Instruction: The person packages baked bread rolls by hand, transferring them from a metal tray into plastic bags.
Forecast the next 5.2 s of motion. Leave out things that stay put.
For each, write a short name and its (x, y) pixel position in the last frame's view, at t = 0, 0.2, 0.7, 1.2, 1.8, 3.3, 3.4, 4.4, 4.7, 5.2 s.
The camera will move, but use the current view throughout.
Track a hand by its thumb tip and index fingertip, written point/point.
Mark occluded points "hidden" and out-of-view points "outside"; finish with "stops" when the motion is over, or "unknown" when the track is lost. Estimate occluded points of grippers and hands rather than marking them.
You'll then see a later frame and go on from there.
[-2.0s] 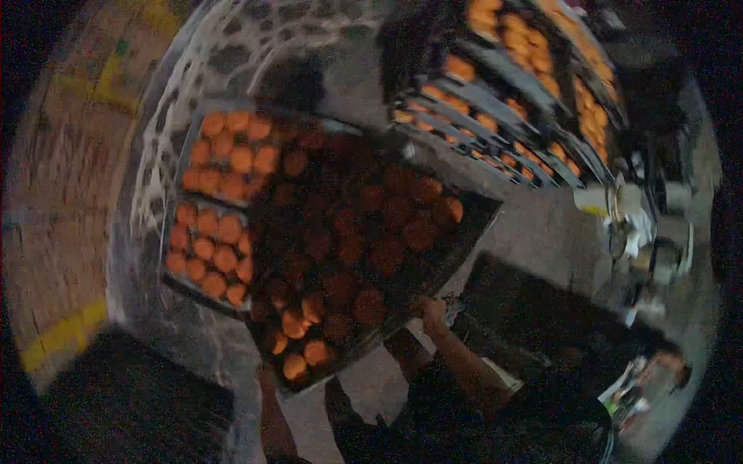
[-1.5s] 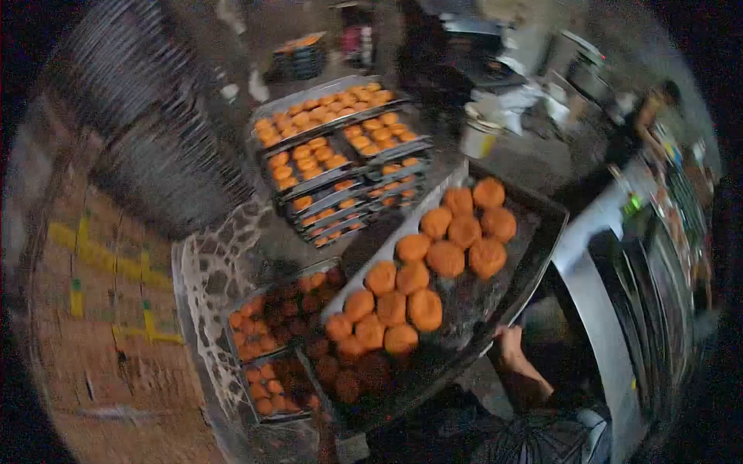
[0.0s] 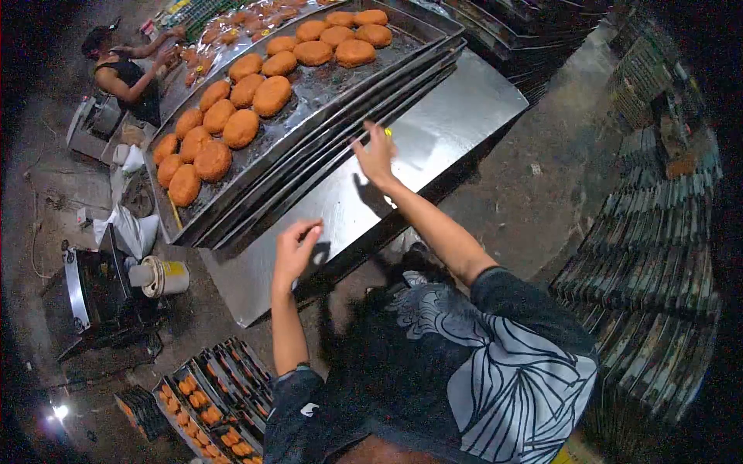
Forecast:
round bread roll: (165, 148) (165, 148) (165, 148) (165, 148) (165, 148) (165, 148) (165, 148) (165, 148) (188, 165) (244, 118)
clear plastic bag with yellow label: hidden hidden (405, 129) (404, 121) (214, 193) hidden hidden hidden hidden hidden
clear plastic bag with yellow label: hidden hidden hidden hidden hidden (442, 125) (452, 118) (204, 218) (182, 274) (216, 124)
left hand: (320, 231)/(321, 226) (372, 209)/(370, 207) (416, 142)/(416, 142) (438, 124)/(436, 125) (206, 189)/(206, 182) (451, 134)/(448, 138) (454, 128)/(450, 131) (202, 212)/(200, 213) (172, 273)/(174, 273) (228, 150)/(211, 143)
right hand: (364, 138)/(378, 122) (407, 141)/(408, 133) (451, 150)/(447, 150) (437, 131)/(433, 135) (281, 102)/(256, 88) (454, 128)/(460, 131) (457, 126)/(461, 127) (184, 166)/(190, 165) (192, 166)/(182, 156) (252, 136)/(236, 77)

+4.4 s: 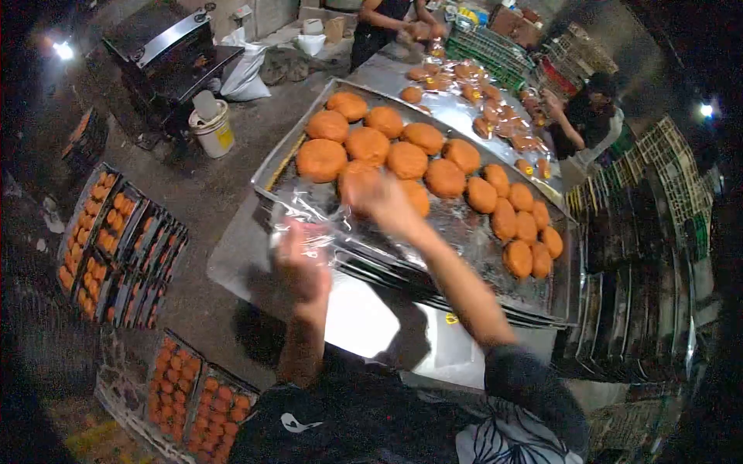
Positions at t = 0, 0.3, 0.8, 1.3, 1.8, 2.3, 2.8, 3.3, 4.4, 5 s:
round bread roll: (327, 128) (348, 157) (427, 256) hidden hidden hidden hidden hidden hidden hidden
round bread roll: (518, 259) (518, 259) (518, 259) (518, 259) (518, 259) (518, 259) (504, 286) (520, 291) hidden hidden
clear plastic bag with yellow label: (304, 230) (230, 230) (426, 228) hidden hidden hidden hidden hidden hidden hidden
clear plastic bag with yellow label: hidden hidden hidden hidden (465, 360) (514, 298) (487, 257) (541, 312) hidden hidden
clear plastic bag with yellow label: hidden hidden hidden hidden hidden hidden hidden hidden (493, 373) (515, 335)
left hand: (311, 228)/(306, 217) (226, 222)/(225, 211) (402, 259)/(398, 220) (454, 364)/(459, 352) (458, 376)/(456, 372) (514, 316)/(509, 301) (487, 272)/(486, 246) (507, 357)/(511, 338) (485, 375)/(481, 373) (526, 369)/(528, 368)
right hand: (354, 182)/(356, 184) (348, 166)/(353, 145) (427, 278)/(488, 235) (565, 246)/(583, 232) (473, 370)/(474, 362) (536, 331)/(522, 311) (516, 320)/(557, 290) (557, 316)/(564, 306) (484, 380)/(486, 377) (538, 348)/(528, 332)

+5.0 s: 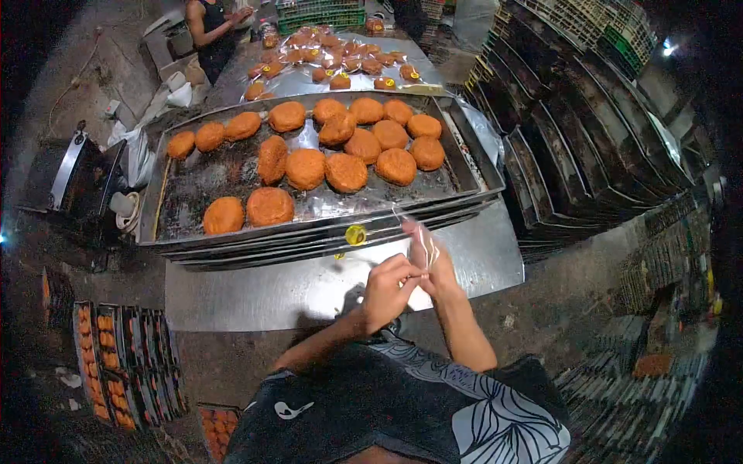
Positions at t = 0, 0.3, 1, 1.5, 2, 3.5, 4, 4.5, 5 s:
round bread roll: (346, 172) (346, 172) (339, 211) hidden hidden hidden hidden hidden hidden
round bread roll: (305, 168) (305, 168) (305, 168) (305, 168) (305, 168) (305, 167) (297, 216) (366, 203) hidden
clear plastic bag with yellow label: (374, 235) (284, 211) (314, 180) hidden hidden hidden hidden hidden hidden
clear plastic bag with yellow label: hidden hidden hidden hidden (393, 277) (221, 226) (240, 201) (370, 191) hidden
clear plastic bag with yellow label: hidden hidden hidden hidden hidden hidden (388, 259) (388, 259) (403, 275)
left hand: (408, 264)/(411, 261) (288, 209)/(289, 199) (336, 216)/(336, 191) (381, 278)/(378, 266) (401, 281)/(399, 282) (222, 230)/(226, 217) (255, 214)/(246, 192) (404, 271)/(400, 257) (412, 286)/(413, 271)
right hand: (417, 235)/(404, 225) (334, 215)/(327, 190) (351, 195)/(380, 165) (339, 140)/(341, 113) (391, 300)/(390, 290) (298, 193)/(299, 160) (299, 243)/(302, 173) (392, 158)/(391, 166) (417, 296)/(414, 291)

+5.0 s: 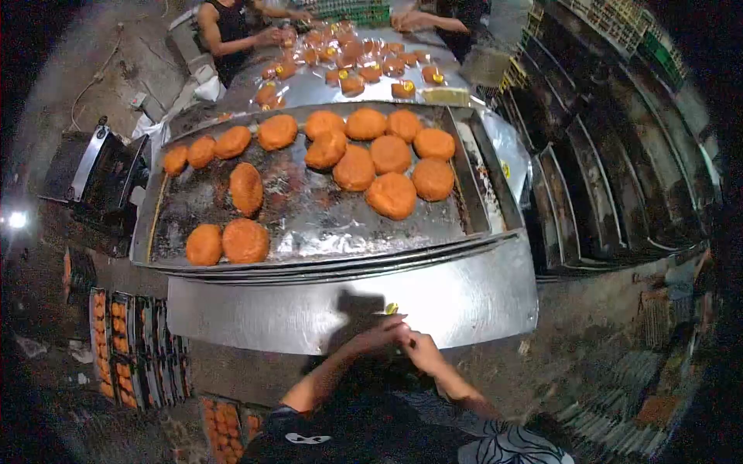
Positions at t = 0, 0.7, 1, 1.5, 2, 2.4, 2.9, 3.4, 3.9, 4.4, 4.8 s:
round bread roll: (245, 241) (245, 241) (245, 241) (245, 241) (245, 241) (245, 241) (237, 240) (217, 266) (208, 283) (238, 264) hidden
clear plastic bag with yellow label: (392, 318) (368, 341) (354, 342) (322, 342) (312, 314) (269, 294) (166, 268) (182, 230) (191, 249) (245, 258) hidden
left hand: (399, 332)/(404, 314) (375, 317)/(383, 320) (362, 333)/(365, 330) (309, 324)/(314, 327) (301, 326)/(298, 316) (303, 339)/(300, 331) (147, 276)/(151, 261) (191, 265)/(203, 233) (181, 282)/(195, 233) (263, 324)/(272, 311) (300, 291)/(376, 269)
right hand: (400, 346)/(398, 340) (380, 321)/(388, 321) (361, 330)/(375, 332) (322, 330)/(335, 330) (321, 323)/(329, 326) (289, 302)/(284, 294) (242, 248)/(254, 216) (203, 263)/(245, 217) (209, 289)/(231, 254) (266, 239)/(267, 238) (388, 251)/(405, 226)

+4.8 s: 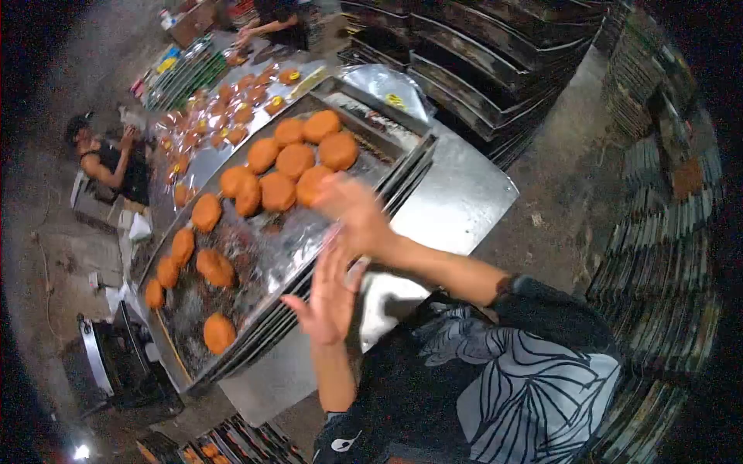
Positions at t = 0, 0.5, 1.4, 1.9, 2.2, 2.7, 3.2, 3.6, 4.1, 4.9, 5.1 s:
round bread roll: (215, 267) (215, 267) (215, 267) (215, 267) (215, 267) (215, 267) (215, 267) (195, 303) (245, 342) hidden hidden
stack of clear plastic bags: hidden (392, 96) (477, 200) (397, 272) (401, 264) stops
clear plastic bag with yellow label: hidden hidden hidden hidden hidden (437, 278) (255, 355) (202, 409) (216, 350) hidden hidden
left hand: (282, 298)/(327, 244) (378, 250)/(387, 248) (469, 211)/(454, 168) (399, 287)/(391, 277) (417, 289)/(416, 286) (441, 285)/(439, 286) (248, 358)/(242, 343) (196, 415)/(192, 400) (236, 353)/(239, 320) (422, 285)/(419, 280) (416, 275)/(421, 274)
right hand: (327, 225)/(321, 199) (412, 105)/(423, 106) (490, 183)/(485, 180) (416, 261)/(414, 257) (435, 247)/(439, 232) (448, 284)/(453, 283) (258, 325)/(250, 309) (209, 324)/(187, 308) (259, 366)/(236, 324) (371, 275)/(359, 250) (433, 284)/(424, 280)

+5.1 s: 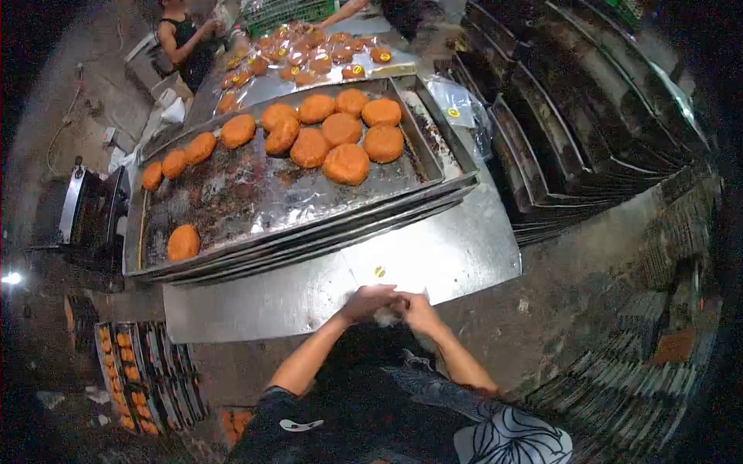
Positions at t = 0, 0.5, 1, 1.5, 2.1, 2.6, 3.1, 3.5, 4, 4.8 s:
round bread roll: (345, 165) (345, 165) (308, 169) (291, 228) (288, 215) (300, 217) hidden hidden hidden hidden
round bread roll: (383, 143) (383, 143) (383, 143) (383, 143) (383, 143) (383, 143) (383, 143) (383, 143) (383, 143) (305, 231)
clear plastic bag with yellow label: (389, 296) (373, 194) (201, 221) (222, 187) (205, 210) (291, 204) hidden hidden hidden hidden
clear plastic bag with yellow label: hidden hidden hidden hidden hidden hidden (388, 300) (405, 283) (310, 208) (211, 188)
left hand: (389, 292)/(394, 293) (356, 262)/(357, 249) (185, 231)/(192, 218) (250, 211)/(225, 198) (250, 223)/(222, 196) (308, 246)/(318, 232) (379, 288)/(384, 284) (398, 294)/(399, 294) (312, 223)/(314, 206) (252, 215)/(262, 193)
right hand: (399, 308)/(393, 300) (394, 216)/(377, 198) (302, 189)/(308, 154) (289, 248)/(328, 216) (285, 248)/(334, 203) (314, 237)/(342, 200) (392, 306)/(393, 300) (407, 303)/(412, 297) (365, 217)/(340, 201) (290, 257)/(285, 207)

